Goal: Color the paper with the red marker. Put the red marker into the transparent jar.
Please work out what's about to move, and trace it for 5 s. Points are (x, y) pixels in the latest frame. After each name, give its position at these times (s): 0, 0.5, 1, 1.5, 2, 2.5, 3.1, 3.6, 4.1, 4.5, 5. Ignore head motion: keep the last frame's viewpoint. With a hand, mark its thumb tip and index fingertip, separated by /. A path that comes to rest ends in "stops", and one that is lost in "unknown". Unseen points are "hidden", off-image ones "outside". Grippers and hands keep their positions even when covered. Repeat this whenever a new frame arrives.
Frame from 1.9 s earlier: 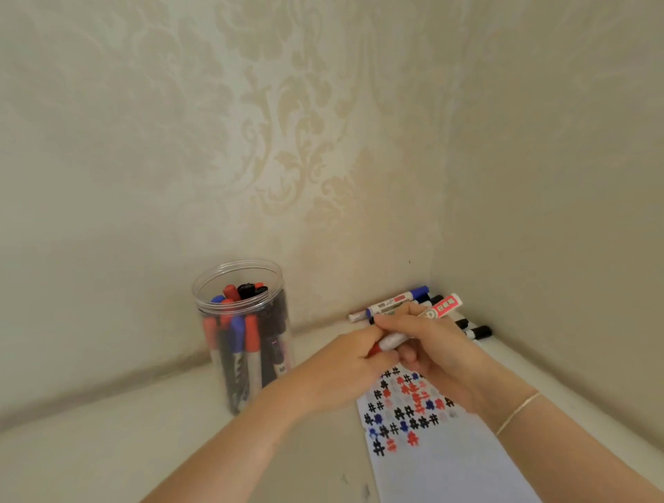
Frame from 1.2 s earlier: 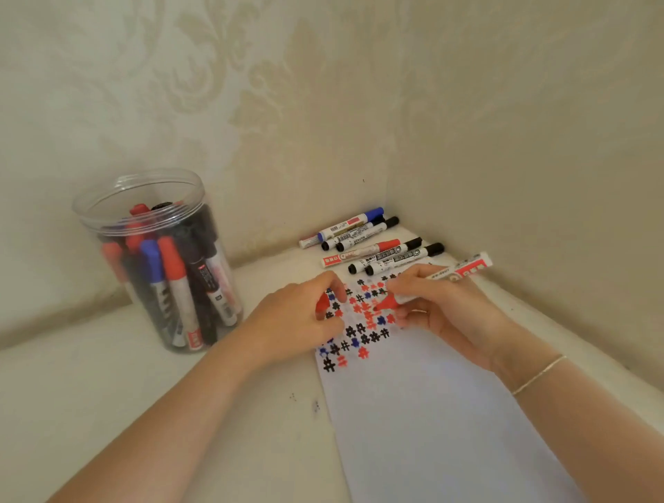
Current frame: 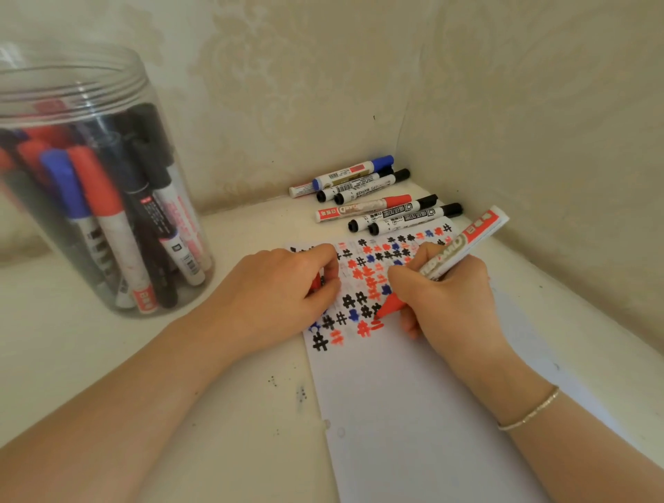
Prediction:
red whiteboard marker: (443, 261) (436, 265) (459, 262) (415, 267) (375, 279) (324, 245) outside outside (78, 9) (118, 108) hidden
red whiteboard marker: (363, 207) (363, 207) (363, 207) (363, 207) (363, 207) (363, 207) (363, 207) (363, 207) (270, 119) (275, 160) (364, 158)
left hand: (342, 275)/(336, 277) (338, 260)/(339, 264) (365, 283)/(348, 251) (374, 282)/(382, 263) (349, 236)/(352, 284) (311, 193)/(302, 218) outside outside outside (137, 94)/(96, 44) (364, 218)/(340, 206)
right hand: (394, 276)/(411, 293) (395, 279)/(414, 294) (428, 234)/(427, 253) (407, 242)/(389, 260) (398, 242)/(390, 261) (335, 258)/(314, 233) outside (329, 212)/(313, 186) (273, 134)/(272, 119) (298, 139)/(313, 131) (370, 142)/(363, 159)

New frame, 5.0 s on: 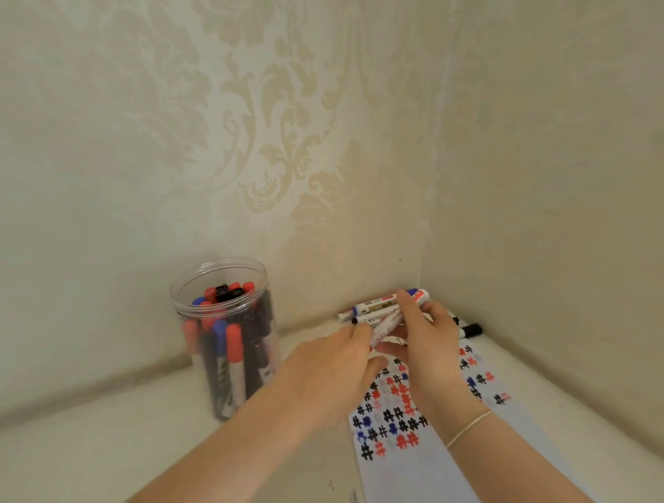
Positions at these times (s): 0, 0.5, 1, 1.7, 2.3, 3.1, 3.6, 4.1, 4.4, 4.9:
red whiteboard marker: (388, 325) (424, 345) (470, 363) (457, 377) (456, 376) (483, 369) (446, 383) (439, 381) (421, 382) (407, 389)
left hand: (393, 353)/(377, 341) (415, 359)/(421, 367) (395, 354)/(384, 374) (396, 372)/(373, 394) (396, 374)/(372, 395) (407, 386)/(406, 353) (420, 412)/(406, 383) (418, 393)/(425, 386) (399, 374)/(402, 390) (392, 355)/(381, 384)
right hand: (395, 296)/(391, 305) (391, 329)/(404, 351) (413, 369)/(436, 377) (426, 388)/(443, 394) (422, 387)/(436, 392) (457, 341)/(445, 351) (434, 363)/(435, 373) (434, 359)/(418, 376) (447, 345)/(438, 374) (422, 360)/(435, 394)

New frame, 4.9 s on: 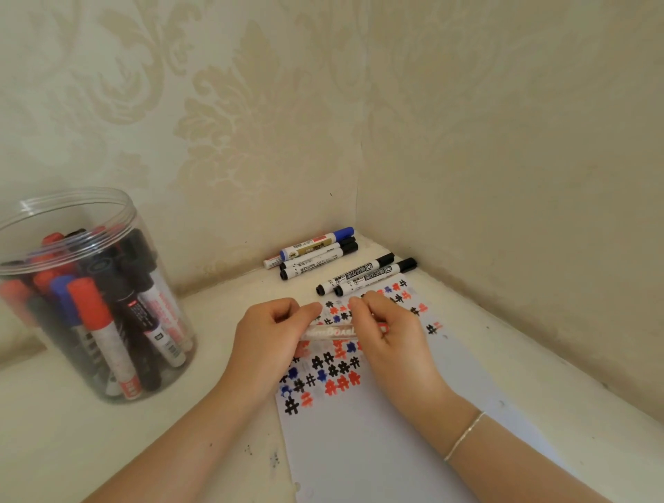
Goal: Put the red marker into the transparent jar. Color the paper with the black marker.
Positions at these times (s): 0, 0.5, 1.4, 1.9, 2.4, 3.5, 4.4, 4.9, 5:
red whiteboard marker: (337, 332) (272, 227) (77, 153) (60, 158) outside (86, 231) hidden hidden hidden
black whiteboard marker: (356, 274) (356, 274) (239, 253) (170, 238) (166, 266) (175, 252) (321, 241) (420, 274) (415, 301)
transparent plastic jar of markers: (91, 301) (91, 301) (91, 301) (94, 307) (78, 320) (97, 309) (72, 301) stops
left hand: (321, 298)/(308, 330) (263, 200)/(239, 151) (72, 116)/(69, 81) (55, 115)/(61, 72) outside (89, 237)/(64, 235) (323, 261)/(337, 257) (321, 277)/(319, 288) (324, 297)/(321, 306)
right hand: (352, 299)/(365, 333) (319, 224)/(316, 272) (214, 254)/(217, 246) (105, 201)/(121, 226) (134, 230)/(128, 246) (129, 208)/(139, 219) (290, 235)/(313, 239) (356, 286)/(367, 290) (357, 311)/(373, 318)

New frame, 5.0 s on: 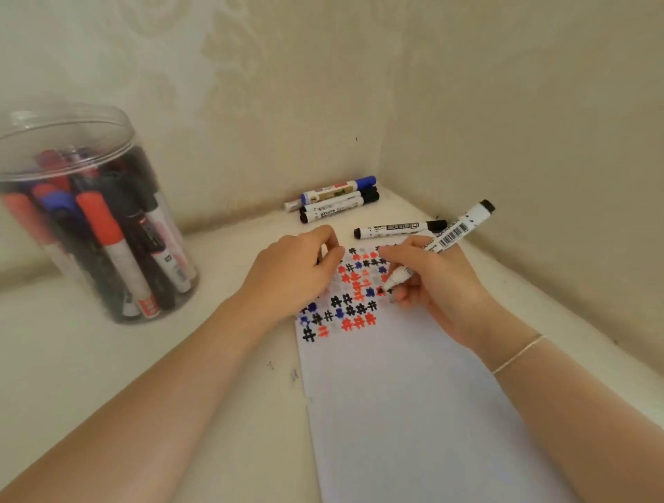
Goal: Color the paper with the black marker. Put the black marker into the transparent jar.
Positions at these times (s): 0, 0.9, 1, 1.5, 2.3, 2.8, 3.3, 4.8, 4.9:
black whiteboard marker: (438, 247) (426, 259) (430, 260) (430, 260) (443, 260) (387, 259) (353, 256) (81, 96) (67, 96)
black whiteboard marker: (400, 229) (400, 229) (400, 229) (400, 229) (400, 229) (400, 229) (400, 229) (201, 167) (210, 170)
transparent plastic jar of markers: (95, 216) (95, 216) (95, 216) (95, 216) (95, 216) (95, 216) (95, 216) (118, 236) (115, 233)
left hand: (345, 241)/(341, 250) (337, 253)/(333, 259) (338, 253)/(333, 258) (339, 254)/(334, 257) (371, 283)/(361, 257) (365, 257)/(371, 267) (346, 218)/(327, 248) (87, 63)/(69, 38) (55, 62)/(39, 28)
right hand: (377, 255)/(393, 262) (389, 279)/(402, 283) (393, 278)/(402, 281) (394, 278)/(404, 282) (415, 241)/(415, 252) (421, 222)/(392, 251) (382, 220)/(395, 258) (120, 120)/(122, 132) (131, 123)/(110, 129)

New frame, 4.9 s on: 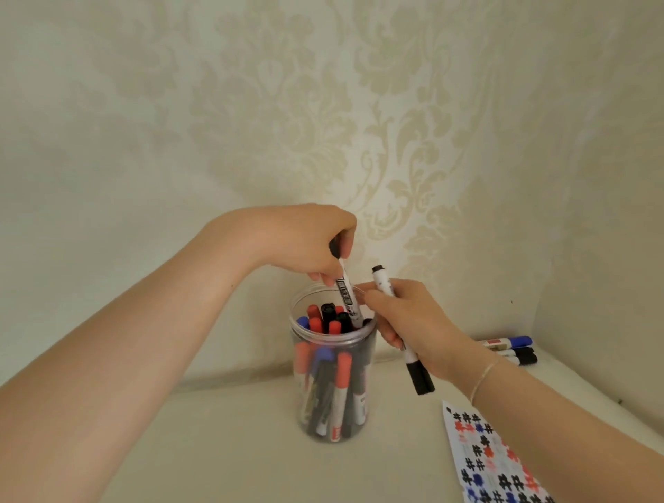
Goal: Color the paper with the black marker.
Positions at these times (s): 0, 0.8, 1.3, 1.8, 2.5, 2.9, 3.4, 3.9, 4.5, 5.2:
black whiteboard marker: (345, 288) (391, 341) (407, 336) hidden hidden hidden hidden hidden hidden hidden
black whiteboard marker: (403, 330) (438, 344) (461, 344) (466, 322) (570, 338) (660, 414) (640, 471) (635, 468) (631, 469) outside
transparent plastic jar of markers: (333, 366) (368, 365) (389, 354) (403, 350) stops
left hand: (345, 271)/(345, 257) (406, 341)/(395, 335) (413, 332)/(419, 333) (418, 324)/(406, 315) (549, 349)/(552, 370) (534, 386)/(540, 398) (545, 440)/(544, 441) (542, 440)/(540, 440) (539, 441)/(540, 444) (554, 453)/(564, 401)
right hand: (366, 299)/(351, 300) (405, 316)/(389, 311) (436, 305)/(424, 290) (439, 281)/(436, 297) (518, 324)/(549, 338) (580, 394)/(596, 403) (580, 470)/(599, 479) (571, 470)/(588, 475) (575, 475)/(592, 483) (633, 427)/(630, 443)

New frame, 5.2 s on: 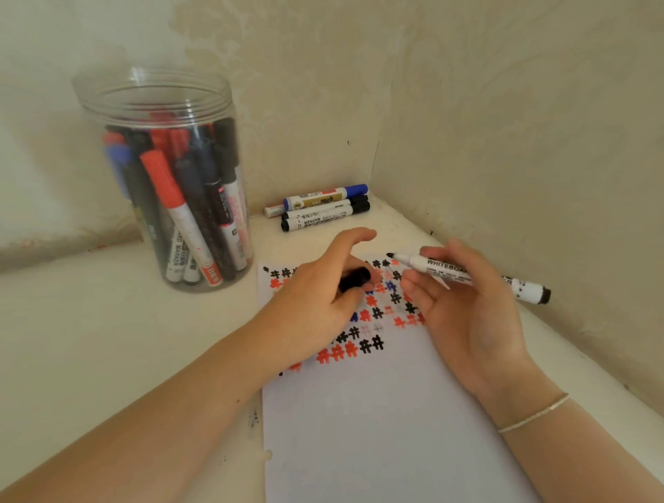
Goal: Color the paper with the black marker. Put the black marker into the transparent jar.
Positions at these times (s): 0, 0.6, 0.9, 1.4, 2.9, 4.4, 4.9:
black whiteboard marker: (469, 277) (431, 278) (410, 282) (371, 217) (195, 101) hidden hidden
black whiteboard marker: (326, 216) (326, 216) (326, 216) (326, 216) (306, 132) (484, 166) (448, 275)
left hand: (369, 286)/(384, 231) (394, 288)/(401, 274) (376, 266)/(377, 287) (368, 191)/(349, 181) (215, 90)/(197, 71) (420, 217)/(403, 232) (369, 258)/(352, 264)
right hand: (438, 243)/(433, 257) (413, 249)/(408, 274) (437, 245)/(445, 270) (405, 208)/(416, 242) (300, 128)/(307, 114) (419, 165)/(441, 183) (394, 276)/(413, 290)

